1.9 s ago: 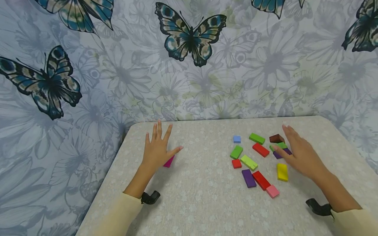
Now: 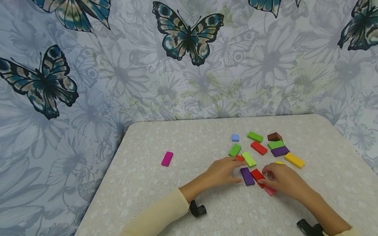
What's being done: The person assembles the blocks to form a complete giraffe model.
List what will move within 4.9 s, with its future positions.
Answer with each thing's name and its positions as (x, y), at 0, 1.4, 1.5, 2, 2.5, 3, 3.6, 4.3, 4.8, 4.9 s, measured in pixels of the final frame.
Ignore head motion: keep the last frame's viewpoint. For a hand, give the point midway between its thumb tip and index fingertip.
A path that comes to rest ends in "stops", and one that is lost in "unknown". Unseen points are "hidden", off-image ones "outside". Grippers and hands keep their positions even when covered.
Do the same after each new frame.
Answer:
purple rectangular block: (247, 176) (248, 179) (248, 179) (234, 177) (207, 167) (204, 164) stops
red rectangular block: (259, 178) (262, 174) (262, 174) (262, 172) (247, 172) (225, 179) (218, 178) (211, 177) (207, 173) (206, 173)
left hand: (241, 173) (240, 177) (240, 178) (223, 177) (198, 167) (197, 162) stops
right hand: (255, 179) (258, 178) (258, 178) (257, 175) (244, 176) (222, 181) (214, 181) (212, 180) (207, 177) (206, 176)

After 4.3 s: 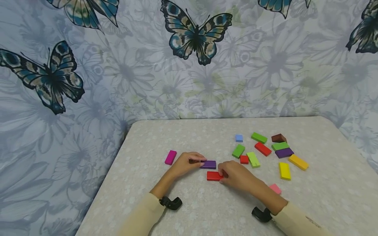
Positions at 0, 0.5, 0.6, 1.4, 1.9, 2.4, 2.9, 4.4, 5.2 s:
red rectangular block: (215, 176) (210, 173) stops
lime green rectangular block: (253, 159) (253, 159) (253, 159) (253, 159) (253, 159) (253, 159) (253, 159) (241, 161) (227, 167)
right hand: (216, 180) (210, 177) (210, 176) (208, 174) (217, 166) (243, 157) (248, 163) (240, 163) (225, 169)

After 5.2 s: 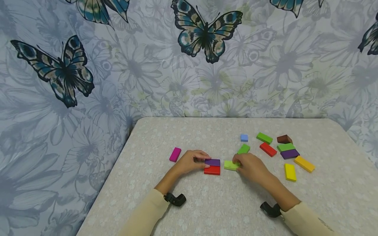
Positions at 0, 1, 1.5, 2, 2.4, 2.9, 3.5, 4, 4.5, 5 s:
yellow rectangular block: (291, 172) (291, 172) (291, 172) (291, 172) (291, 172) (291, 172) (289, 171) (287, 172) (281, 171) (268, 172)
right hand: (230, 167) (226, 166) (227, 161) (251, 156) (270, 158) (282, 167) (282, 171) (282, 175) (278, 174) (264, 176)

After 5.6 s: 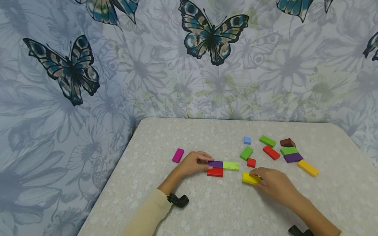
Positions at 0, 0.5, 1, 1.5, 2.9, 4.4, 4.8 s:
yellow rectangular block: (251, 179) (244, 179) (244, 179) (236, 175) (231, 173) stops
orange-yellow rectangular block: (308, 168) (308, 168) (308, 168) (308, 168) (308, 168) (303, 170) (295, 172)
right hand: (248, 181) (241, 181) (244, 182) (235, 178) (240, 170) (295, 171) (288, 172)

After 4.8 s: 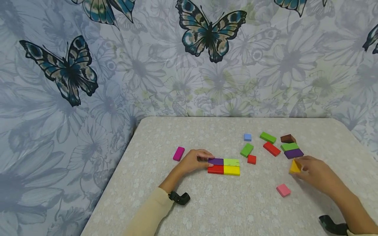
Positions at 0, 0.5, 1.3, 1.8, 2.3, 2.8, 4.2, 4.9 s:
orange-yellow rectangular block: (295, 168) (275, 169) (244, 181) (225, 186) (222, 187) (216, 184) (211, 181) (211, 181)
right hand: (289, 168) (270, 172) (237, 184) (219, 189) (218, 190) (213, 188) (218, 168) (260, 137)

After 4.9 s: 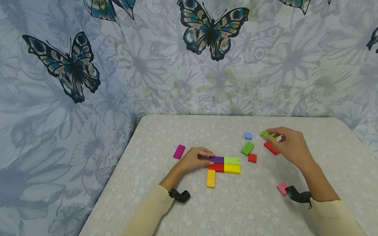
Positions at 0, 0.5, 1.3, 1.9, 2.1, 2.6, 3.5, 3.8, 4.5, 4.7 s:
purple rectangular block: (294, 153) (294, 153) (294, 153) (294, 151) (295, 152) (298, 148) (276, 144) (267, 144) (252, 165) (250, 172)
right hand: (261, 136) (281, 134) (292, 148) (291, 153) (291, 154) (295, 150) (270, 145) (261, 146) (247, 165) (244, 173)

